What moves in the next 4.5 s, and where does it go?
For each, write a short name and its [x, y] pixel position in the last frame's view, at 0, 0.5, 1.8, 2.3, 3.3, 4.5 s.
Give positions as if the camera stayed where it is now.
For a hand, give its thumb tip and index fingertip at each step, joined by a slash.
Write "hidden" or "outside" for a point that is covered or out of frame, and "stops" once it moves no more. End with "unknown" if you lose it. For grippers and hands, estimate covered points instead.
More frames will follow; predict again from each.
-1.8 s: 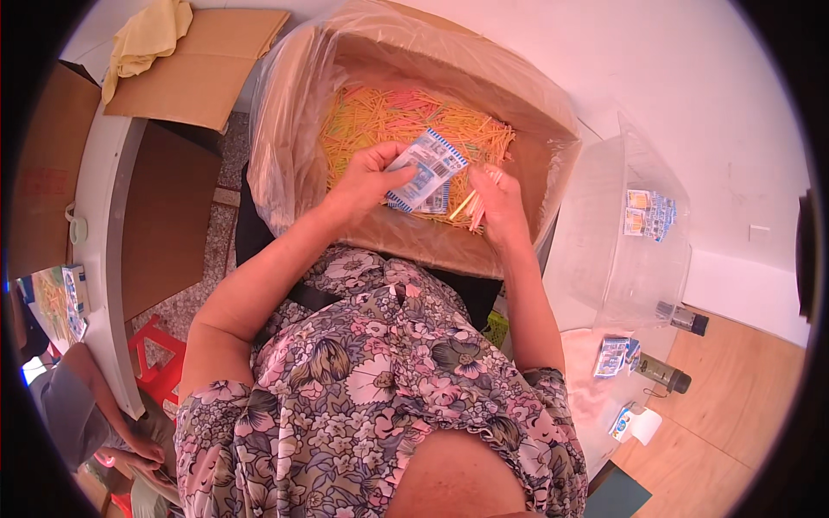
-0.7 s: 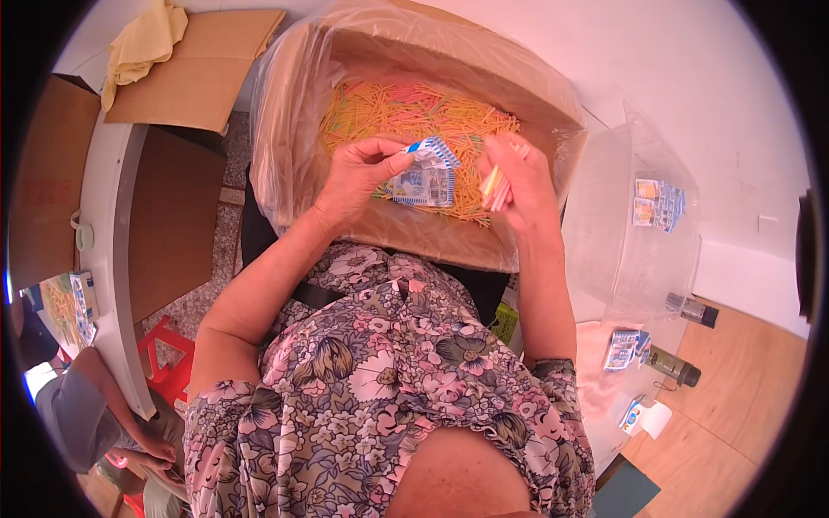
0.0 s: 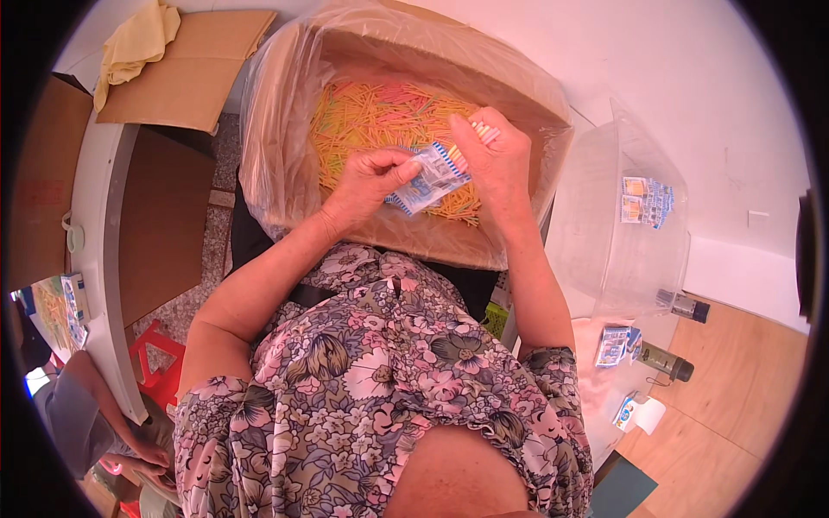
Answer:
blue and white plastic packet: [426, 179] [465, 154] [606, 356] stops
blue and white plastic packet: hidden hidden [415, 187] [401, 176] [397, 189] [398, 169]
left hand: [417, 168]/[423, 170] [437, 151]/[448, 151] [414, 187]/[419, 159] [397, 176]/[393, 144] [402, 190]/[403, 169] [387, 178]/[388, 174]
right hand: [453, 124]/[463, 139] [474, 142]/[483, 130] [647, 341]/[659, 337] [504, 244]/[509, 233] [413, 172]/[419, 174] [400, 95]/[397, 101]

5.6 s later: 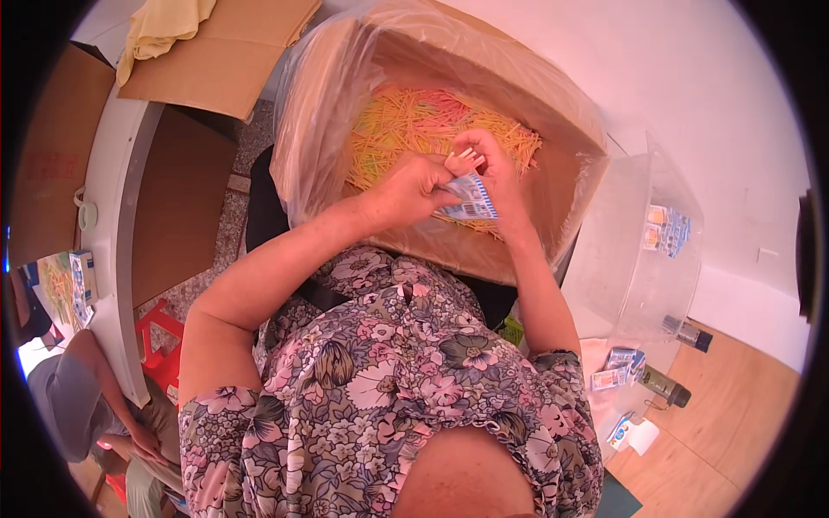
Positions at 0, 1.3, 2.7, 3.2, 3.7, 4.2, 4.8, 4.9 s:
blue and white plastic packet: [466, 198] [465, 205] [609, 379] stops
blue and white plastic packet: hidden hidden [472, 225] [439, 197] [441, 199] [461, 168] [449, 178] [449, 182]
bunch of colored sticks: [464, 162] [509, 189] hidden hidden hidden hidden hidden hidden
bunch of colored sticks: hidden hidden hidden hidden hidden [465, 130] [445, 145] [446, 151]
left hand: [456, 205]/[460, 194] [465, 215]/[476, 206] [454, 228]/[465, 211] [428, 201]/[427, 198] [429, 209]/[427, 202] [454, 178]/[460, 168] [443, 181]/[445, 176] [447, 187]/[448, 182]
right hand: [452, 156]/[456, 151] [497, 168]/[503, 179] [515, 262]/[534, 241] [479, 137]/[479, 140] [457, 116]/[454, 111] [455, 139]/[452, 137] [482, 136]/[458, 132] [465, 140]/[441, 137]

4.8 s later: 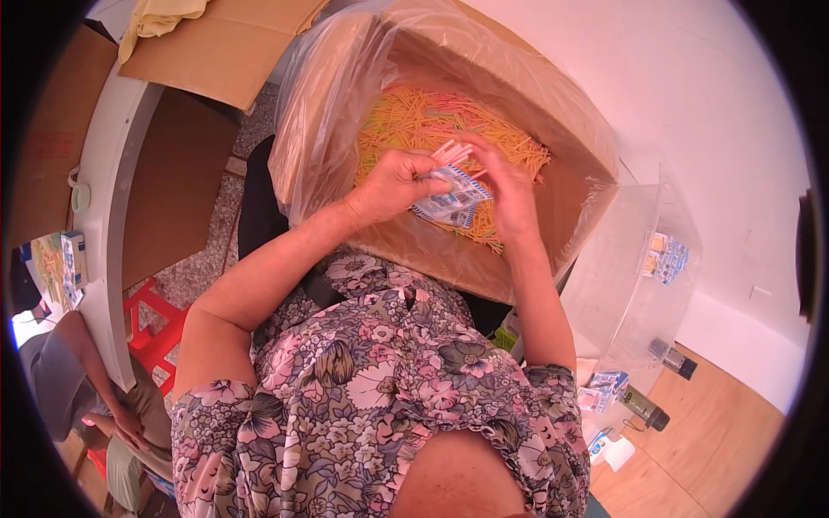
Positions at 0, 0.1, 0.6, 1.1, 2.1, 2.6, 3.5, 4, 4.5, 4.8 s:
blue and white plastic packet: [453, 190] [453, 195] [447, 215] [436, 188] [448, 196] [461, 210] [598, 387] stops
blue and white plastic packet: hidden hidden hidden hidden hidden hidden [452, 199] [447, 200] [465, 217] [464, 208]
bunch of colored sticks: [452, 154] [453, 161] [466, 178] [454, 236] [509, 219] [492, 203] hidden hidden hidden hidden
left hand: [447, 192]/[449, 186] [450, 198]/[451, 193] [441, 223]/[446, 217] [439, 187]/[449, 188] [441, 205]/[447, 200] [459, 216]/[469, 212] [439, 200]/[449, 180] [446, 186]/[450, 184] [468, 214]/[470, 208] [450, 220]/[460, 217]
right hand: [492, 149]/[467, 141] [474, 152]/[448, 145] [457, 151]/[464, 168] [448, 212]/[449, 217] [489, 198]/[495, 210] [489, 189]/[495, 189] [618, 387]/[629, 385] [528, 271]/[541, 254] [493, 222]/[499, 218] [500, 150]/[501, 145]

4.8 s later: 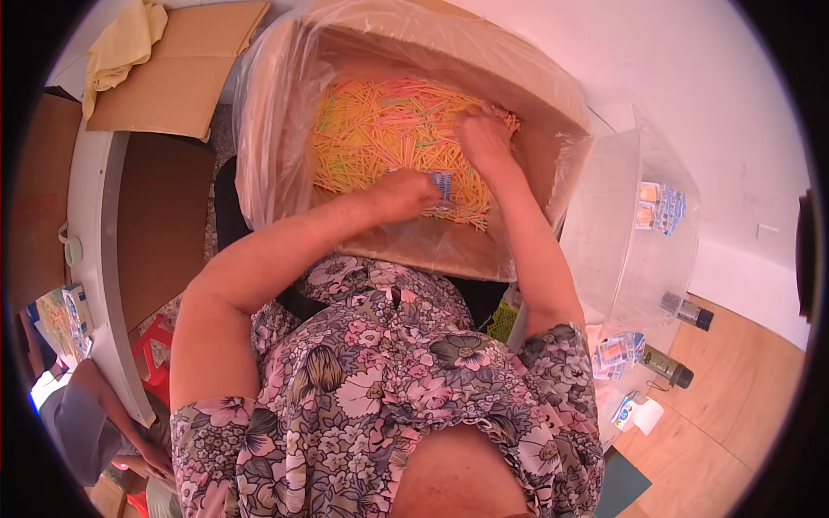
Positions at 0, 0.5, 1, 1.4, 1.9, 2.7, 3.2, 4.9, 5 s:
blue and white plastic packet: [438, 190] [461, 213] [465, 217] [467, 229] [467, 225] [457, 211] [442, 203] [467, 212] [471, 197]
bunch of colored sticks: hidden hidden [467, 100] [455, 115] [442, 134] [450, 104] [458, 163] [503, 166] [519, 167]
left hand: [426, 205]/[436, 200] [439, 210]/[457, 205] [445, 215]/[456, 210] [447, 225]/[451, 222] [446, 224]/[457, 221] [441, 205]/[433, 207] [431, 203]/[434, 200] [456, 202]/[457, 197] [454, 192]/[457, 186]
right hand: [465, 126]/[465, 120] [458, 121]/[455, 116] [455, 108]/[461, 110] [454, 137]/[455, 132] [443, 108]/[437, 113] [440, 80]/[443, 93] [463, 129]/[459, 154] [474, 155]/[476, 167] [497, 150]/[497, 164]

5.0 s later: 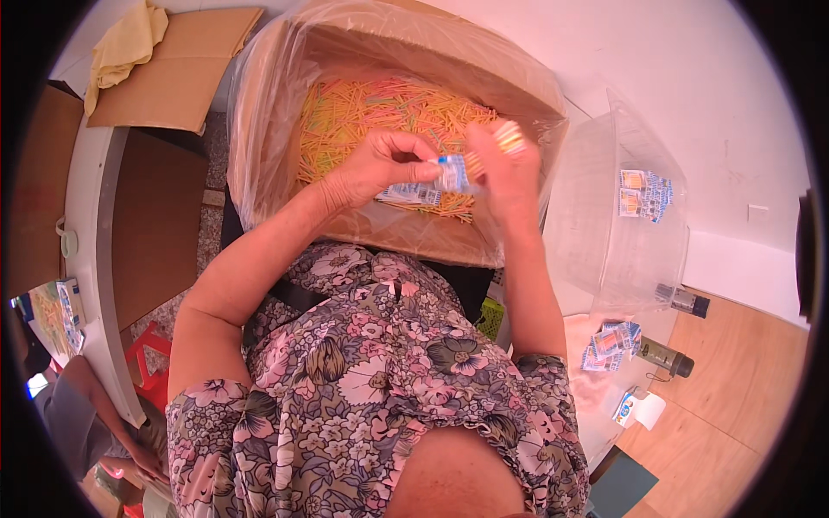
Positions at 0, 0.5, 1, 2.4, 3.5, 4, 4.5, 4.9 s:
blue and white plastic packet: [448, 174] [452, 168] [460, 178] [608, 339] stops
blue and white plastic packet: hidden hidden hidden [425, 194] [410, 190] [399, 166] [456, 206] [433, 161]
bunch of colored sticks: hidden hidden hidden hidden [407, 91] [448, 119] [465, 157] [515, 164]
left hand: [434, 174]/[436, 169] [430, 168]/[437, 162] [450, 157]/[460, 161] [409, 203]/[411, 197] [383, 205]/[386, 205] [388, 153]/[399, 155] [445, 201]/[446, 194] [423, 167]/[425, 165]
right hand: [472, 131]/[474, 145] [452, 124]/[464, 132] [471, 173]/[476, 154] [426, 135]/[426, 124] [396, 68]/[395, 73] [457, 82]/[440, 97] [437, 149]/[444, 144] [512, 131]/[514, 146]

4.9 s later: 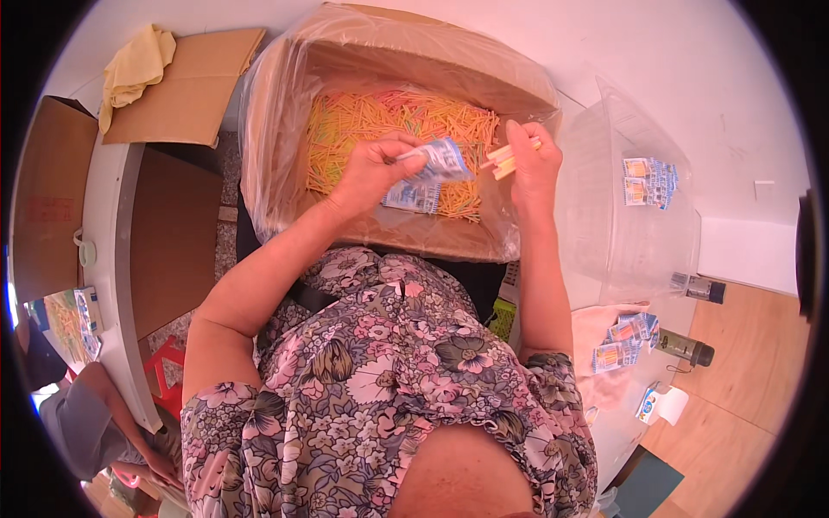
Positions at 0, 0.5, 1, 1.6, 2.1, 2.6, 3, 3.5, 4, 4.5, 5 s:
blue and white plastic packet: [435, 162] [428, 155] [421, 160] [438, 168] [461, 156] [621, 351] [617, 339] stops
blue and white plastic packet: [412, 196] [412, 196] [412, 196] [412, 196] [412, 196] [412, 196] [412, 196] [415, 190] [417, 190] [397, 202] [395, 188]
bunch of colored sticks: [512, 157] [493, 187] [452, 221] [475, 145] hidden hidden hidden hidden hidden hidden hidden
left hand: [424, 167]/[426, 165] [414, 157]/[423, 158] [408, 161]/[418, 160] [423, 175]/[429, 163] [444, 161]/[454, 164] [380, 185]/[396, 166] [396, 181]/[403, 167] [399, 187]/[406, 169] [405, 191]/[405, 187] [385, 207]/[377, 207] [386, 199]/[378, 201]
right hand: [505, 125]/[509, 139] [467, 152]/[480, 164] [442, 198]/[451, 201] [453, 113]/[465, 128] [468, 165]/[480, 140] [631, 352]/[639, 346] [656, 340]/[669, 341] [458, 197]/[465, 171] [453, 193]/[458, 165] [396, 133]/[396, 123] [402, 113]/[403, 107]

